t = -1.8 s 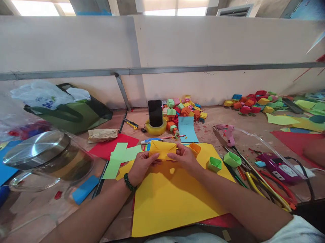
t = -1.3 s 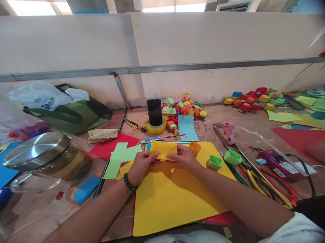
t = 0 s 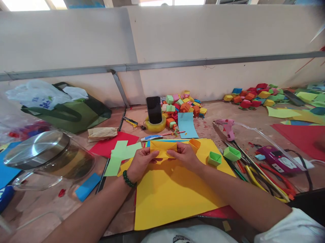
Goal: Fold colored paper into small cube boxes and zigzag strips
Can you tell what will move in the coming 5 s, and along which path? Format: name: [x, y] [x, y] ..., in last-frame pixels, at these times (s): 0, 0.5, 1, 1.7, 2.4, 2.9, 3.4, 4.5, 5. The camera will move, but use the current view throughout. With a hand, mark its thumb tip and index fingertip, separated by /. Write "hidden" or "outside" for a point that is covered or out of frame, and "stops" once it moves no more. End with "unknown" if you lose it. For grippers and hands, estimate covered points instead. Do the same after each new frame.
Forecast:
folded yellow paper: [164, 149] [164, 149] [164, 150] [162, 153] [163, 154] [165, 158] [168, 155] [167, 160] [168, 164]
left hand: [162, 151]/[162, 151] [161, 150]/[158, 154] [159, 151]/[160, 153] [155, 150]/[156, 154] [158, 153]/[153, 155] [165, 162]/[164, 164] [166, 160]/[166, 162] [166, 158]/[165, 168] [167, 157]/[162, 166]
right hand: [167, 151]/[167, 149] [167, 150]/[166, 146] [168, 151]/[165, 150] [169, 158]/[165, 155] [172, 160]/[164, 159] [162, 166]/[164, 170] [165, 161]/[166, 163] [161, 168]/[167, 171] [161, 171]/[168, 175]

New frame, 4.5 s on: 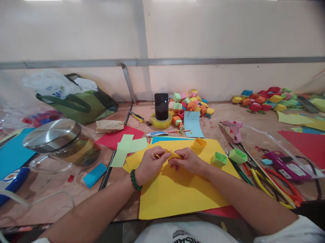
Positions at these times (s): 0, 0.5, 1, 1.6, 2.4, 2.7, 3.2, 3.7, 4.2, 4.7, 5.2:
folded yellow paper: [173, 155] [174, 159] [174, 159] [174, 163] [174, 164] [173, 163] [173, 162] [172, 158] [172, 164] [170, 155] [171, 155]
left hand: [172, 153]/[170, 163] [173, 152]/[167, 161] [173, 155]/[169, 157] [170, 159]/[173, 159] [165, 162]/[170, 165] [170, 159]/[166, 164] [173, 160]/[162, 167] [175, 161]/[164, 162] [175, 168]/[170, 172] [177, 157]/[173, 162] [177, 159]/[174, 163]
right hand: [167, 162]/[172, 167] [166, 165]/[173, 171] [167, 165]/[170, 170] [172, 171]/[172, 172] [170, 172]/[175, 175] [170, 171]/[174, 173] [168, 169]/[172, 173] [171, 165]/[176, 167] [173, 162]/[187, 166] [172, 156]/[178, 159] [178, 151]/[180, 161]

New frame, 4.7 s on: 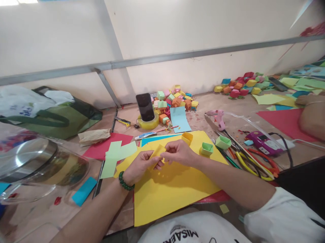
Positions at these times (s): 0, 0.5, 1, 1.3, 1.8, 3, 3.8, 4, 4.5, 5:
folded yellow paper: [157, 156] [158, 156] [163, 160] [161, 166] [168, 153] [162, 162] [163, 156] [162, 157] [161, 161] [160, 162]
left hand: [163, 157]/[161, 162] [164, 159]/[163, 163] [168, 160]/[169, 164] [167, 161]/[170, 166] [164, 159]/[164, 170] [165, 159]/[168, 166] [162, 156]/[161, 169] [163, 157]/[162, 170] [160, 159]/[159, 169] [159, 157]/[152, 167]
right hand: [158, 157]/[166, 158] [162, 151]/[167, 160] [160, 150]/[163, 156] [160, 151]/[164, 156] [167, 138]/[172, 144] [159, 155]/[163, 159] [160, 150]/[164, 149] [159, 152]/[162, 144] [164, 153]/[166, 154] [160, 157]/[162, 159]

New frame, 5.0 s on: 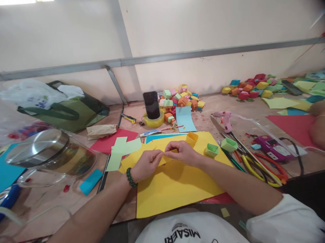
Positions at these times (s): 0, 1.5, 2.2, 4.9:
folded yellow paper: [164, 159] [164, 148] [164, 147] [162, 153]
left hand: [163, 154]/[156, 163] [162, 149]/[156, 158] [162, 148]/[161, 157] [166, 151]/[165, 159]
right hand: [164, 154]/[167, 156] [167, 151]/[170, 143] [169, 142]/[171, 142] [167, 149]/[164, 134]

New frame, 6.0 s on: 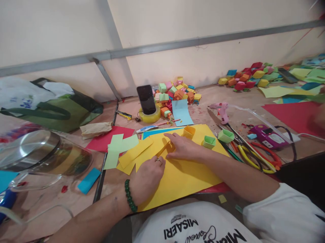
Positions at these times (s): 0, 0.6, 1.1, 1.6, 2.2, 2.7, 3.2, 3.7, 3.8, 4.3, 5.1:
left hand: [156, 167]/[163, 165] [160, 171]/[165, 167] [154, 177]/[160, 173] [162, 168]/[160, 166] [165, 152]/[159, 148] [159, 148]/[157, 148] [157, 150]/[158, 149] [154, 158]/[161, 161] [154, 160]/[158, 164] [155, 162]/[154, 169] [164, 157]/[160, 152]
right hand: [166, 156]/[163, 135] [167, 156]/[165, 133] [176, 146]/[168, 133] [169, 144]/[166, 146] [165, 144]/[159, 127] [165, 149]/[164, 148] [165, 145]/[161, 139] [164, 151]/[160, 128] [166, 148]/[161, 128] [169, 140]/[162, 134] [173, 151]/[170, 150]

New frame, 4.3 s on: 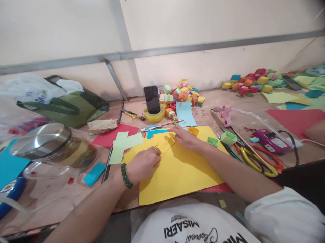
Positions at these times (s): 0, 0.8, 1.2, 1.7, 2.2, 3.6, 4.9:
folded yellow paper: [167, 146] [168, 149] [167, 149] [165, 144] [167, 146] [173, 140] [173, 144]
left hand: [158, 159]/[158, 165] [168, 155]/[163, 150] [163, 151]/[163, 146] [156, 147]/[159, 141] [166, 156]/[159, 152] [171, 149]/[168, 149] [172, 144]/[172, 148]
right hand: [173, 139]/[165, 133] [176, 150]/[173, 149] [177, 146]/[175, 149] [177, 141]/[174, 144] [178, 150]/[175, 149] [180, 144]/[185, 148] [177, 145]/[175, 143]

